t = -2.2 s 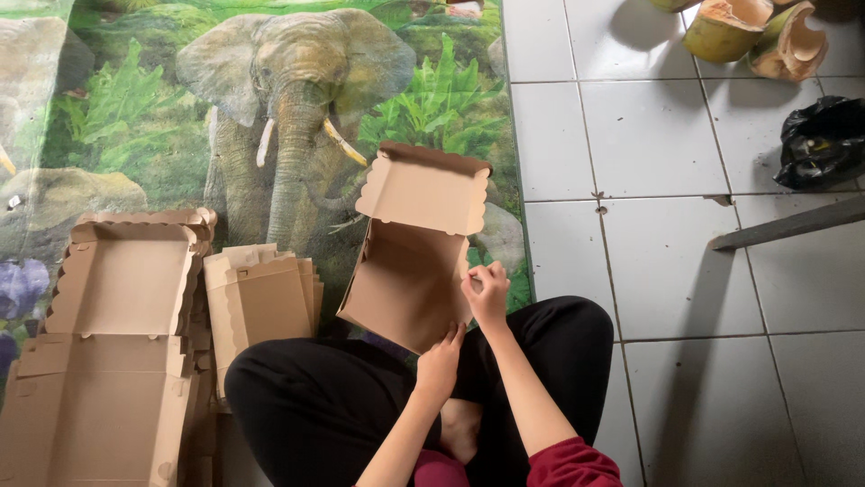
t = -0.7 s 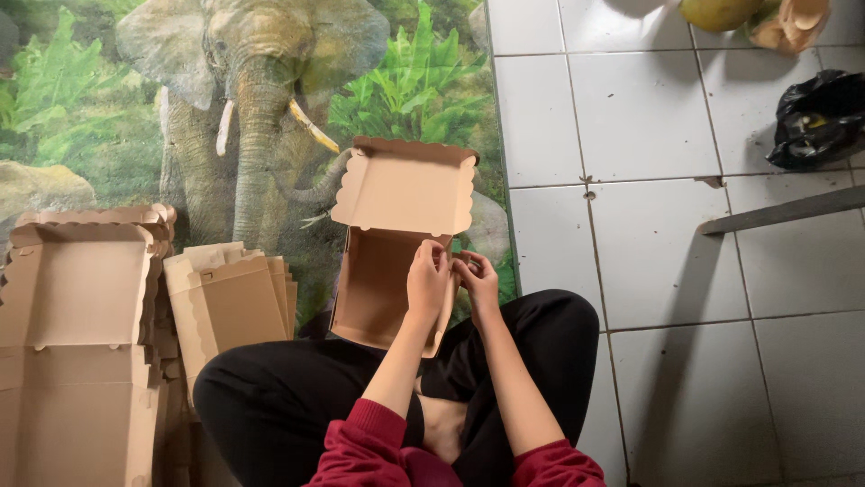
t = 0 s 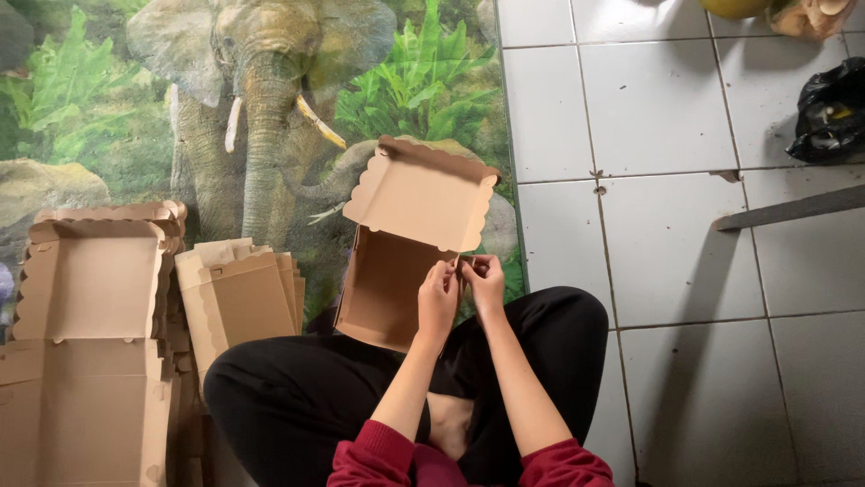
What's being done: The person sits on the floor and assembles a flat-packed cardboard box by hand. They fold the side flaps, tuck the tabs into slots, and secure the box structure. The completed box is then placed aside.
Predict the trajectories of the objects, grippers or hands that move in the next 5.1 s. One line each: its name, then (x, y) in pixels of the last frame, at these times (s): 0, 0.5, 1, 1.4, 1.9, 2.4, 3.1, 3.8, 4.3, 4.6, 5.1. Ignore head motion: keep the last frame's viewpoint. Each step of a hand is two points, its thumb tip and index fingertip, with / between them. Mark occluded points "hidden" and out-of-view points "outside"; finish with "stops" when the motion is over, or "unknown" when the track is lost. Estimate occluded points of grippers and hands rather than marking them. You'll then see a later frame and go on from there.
brown cardboard box with scalloped lid: (411, 245) (408, 245) (406, 247) (408, 246) (407, 245) (408, 246) (427, 230) (435, 219) (439, 212) (388, 233) (389, 242)
left hand: (455, 276)/(452, 274) (459, 276)/(454, 277) (447, 265)/(444, 265) (451, 268)/(450, 267) (454, 268)/(449, 270) (446, 266)/(445, 267) (399, 281)/(401, 264) (366, 289)/(347, 279) (363, 296)/(353, 280) (366, 296)/(357, 281) (349, 287)/(358, 287)
right hand: (458, 263)/(469, 257) (462, 263)/(471, 262) (453, 267)/(462, 262) (455, 269)/(463, 264) (455, 265)/(462, 262) (450, 261)/(464, 265) (471, 262)/(470, 273) (486, 255)/(486, 264) (475, 267)/(490, 251) (450, 293)/(440, 269) (448, 290)/(427, 273)

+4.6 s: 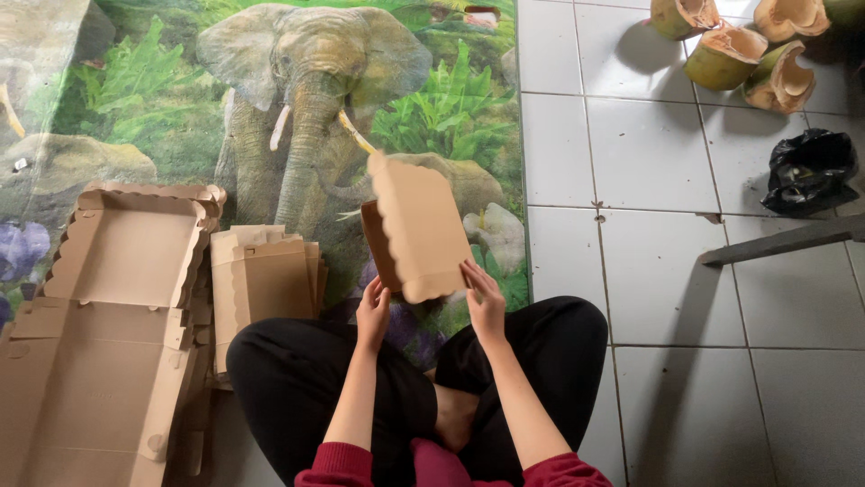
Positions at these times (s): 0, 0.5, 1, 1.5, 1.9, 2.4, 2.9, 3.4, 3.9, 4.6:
brown cardboard box with scalloped lid: (418, 230) (415, 241) (410, 242) (414, 249) (431, 247) (447, 241) (451, 243) (448, 253) (447, 268) (446, 258)
left hand: (389, 288)/(381, 275) (374, 277)/(380, 281) (377, 282)/(376, 283) (399, 303)/(400, 305) (392, 316)/(384, 309) (380, 301)/(383, 288) (400, 312)/(401, 290) (418, 332)/(430, 318) (425, 338)/(430, 333) (437, 324)/(435, 323)
right hand: (469, 289)/(464, 263) (465, 289)/(449, 270) (467, 294)/(447, 271) (435, 327)/(429, 301) (449, 314)/(424, 284) (513, 277)/(507, 256) (419, 331)/(422, 306) (433, 323)/(442, 307) (444, 343)/(454, 317) (448, 326)/(448, 326)

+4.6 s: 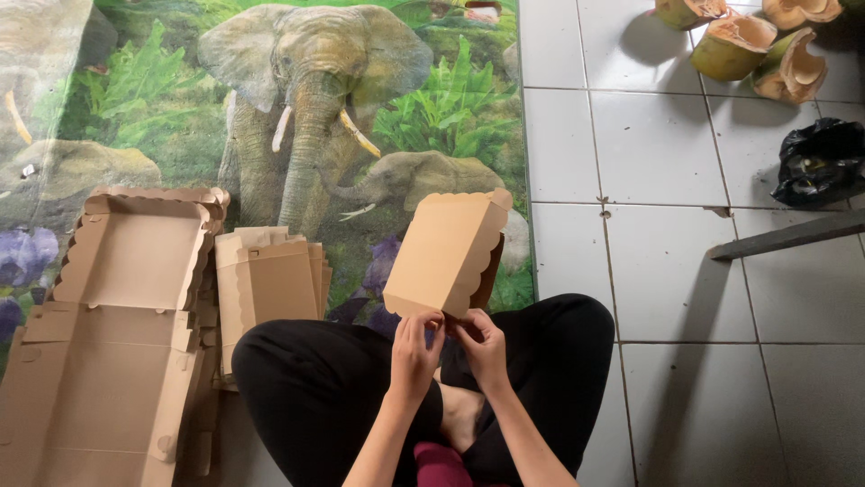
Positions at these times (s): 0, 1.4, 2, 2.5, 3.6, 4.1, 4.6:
left hand: (440, 322)/(438, 322) (440, 326)/(432, 318) (447, 322)/(441, 313) (451, 319)/(441, 288) (450, 329)/(442, 297) (434, 330)/(427, 301) (423, 331)/(439, 329)
right hand: (451, 324)/(451, 324) (451, 328)/(448, 321) (448, 329)/(459, 322) (453, 324)/(459, 322) (451, 324)/(458, 324) (444, 326)/(448, 322) (424, 332)/(428, 331)

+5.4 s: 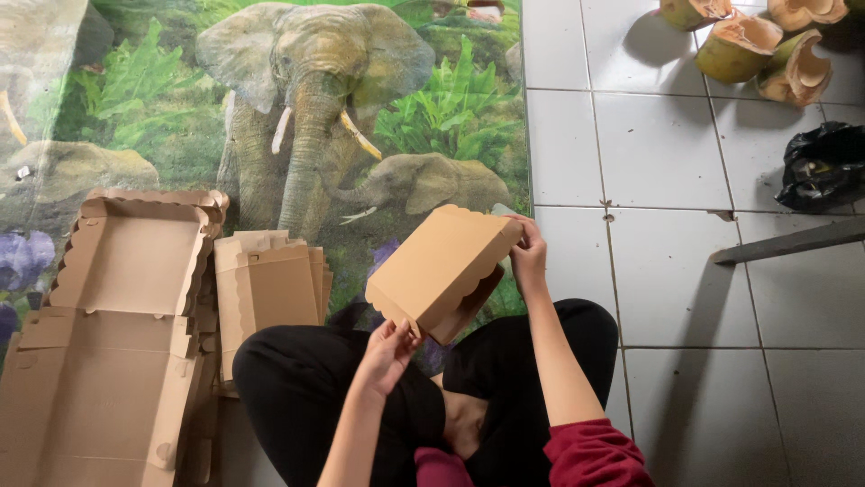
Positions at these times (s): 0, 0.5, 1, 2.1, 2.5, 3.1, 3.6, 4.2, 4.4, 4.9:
brown cardboard box with scalloped lid: (445, 272) (443, 264) (412, 279) (411, 283) (409, 284) (412, 283) (412, 275) (424, 283) (432, 281) (431, 276)
left hand: (407, 322)/(409, 320) (341, 246)/(376, 240) (453, 311)/(451, 298) (459, 325)/(454, 333) (464, 325)/(461, 333) (460, 328)/(458, 330) (443, 318)/(440, 322) (467, 335)/(458, 330) (460, 340)/(456, 329) (447, 339)/(449, 332)
right hand: (497, 239)/(501, 224) (513, 255)/(517, 252) (468, 317)/(472, 306) (472, 321)/(475, 317) (475, 321)/(480, 321) (473, 328)/(476, 321) (462, 338)/(455, 323) (474, 337)/(475, 315) (470, 335)/(470, 317) (486, 331)/(475, 313)

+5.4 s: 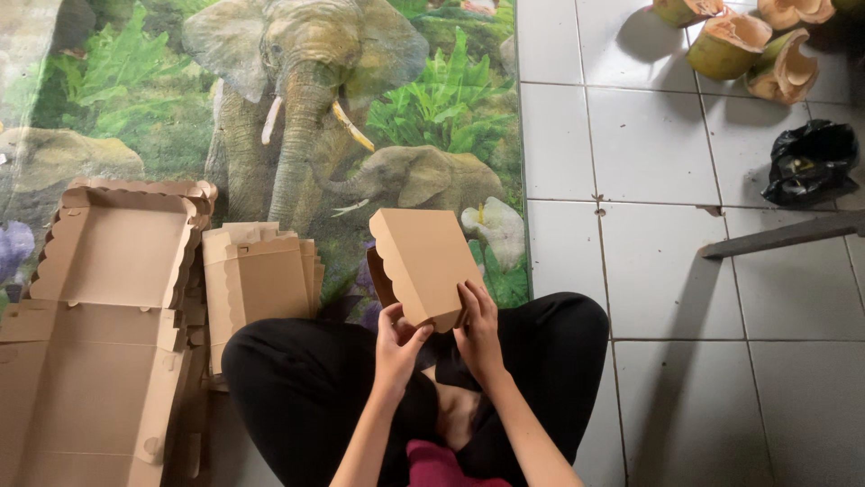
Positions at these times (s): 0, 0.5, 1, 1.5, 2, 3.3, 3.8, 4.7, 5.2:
brown cardboard box with scalloped lid: (426, 269) (425, 271) (436, 264) (442, 254) (447, 251) (432, 252) (439, 268) (424, 255) (436, 271)
left hand: (431, 325)/(405, 305) (407, 330)/(385, 312) (429, 323)/(392, 278) (444, 303)/(436, 275) (440, 317)/(412, 262) (433, 318)/(395, 284) (418, 324)/(408, 299) (430, 315)/(423, 292) (409, 295)/(374, 278)
right hand: (461, 323)/(461, 285) (467, 326)/(474, 286) (472, 316)/(464, 285) (473, 320)/(473, 279) (462, 331)/(471, 281) (473, 299)/(486, 253) (489, 282)/(483, 227) (408, 335)/(390, 302) (396, 331)/(396, 299)

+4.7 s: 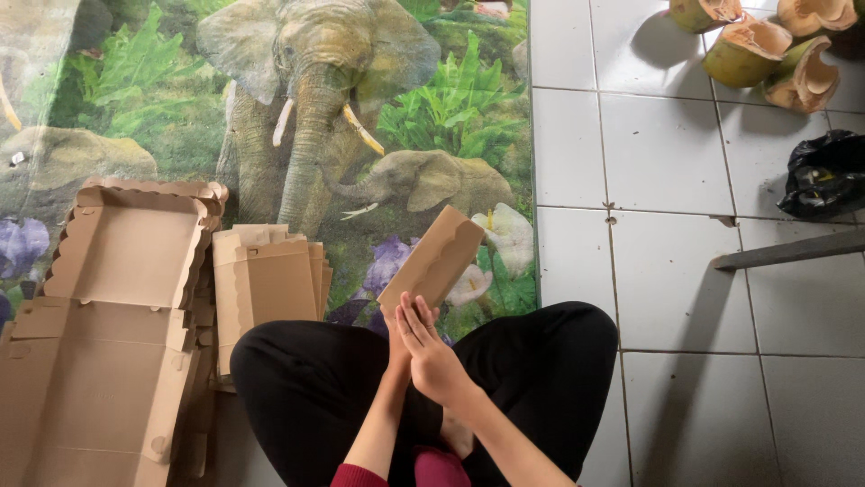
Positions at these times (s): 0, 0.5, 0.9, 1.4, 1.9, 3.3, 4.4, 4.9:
brown cardboard box with scalloped lid: (432, 262) (444, 278) (441, 284) (442, 288) (447, 277) (461, 267) (433, 247) (432, 247)
left hand: (437, 322)/(430, 299) (417, 301)/(382, 284) (410, 296)/(380, 283) (403, 291)/(381, 281) (415, 289)/(390, 276) (426, 309)/(412, 279) (430, 316)/(417, 294) (397, 301)/(384, 280)
right hand: (415, 344)/(399, 310) (403, 338)/(403, 305) (444, 270)/(451, 243) (486, 271)/(490, 279) (490, 277)/(494, 261) (432, 251)/(416, 232) (443, 291)/(468, 278) (478, 272)/(490, 255)

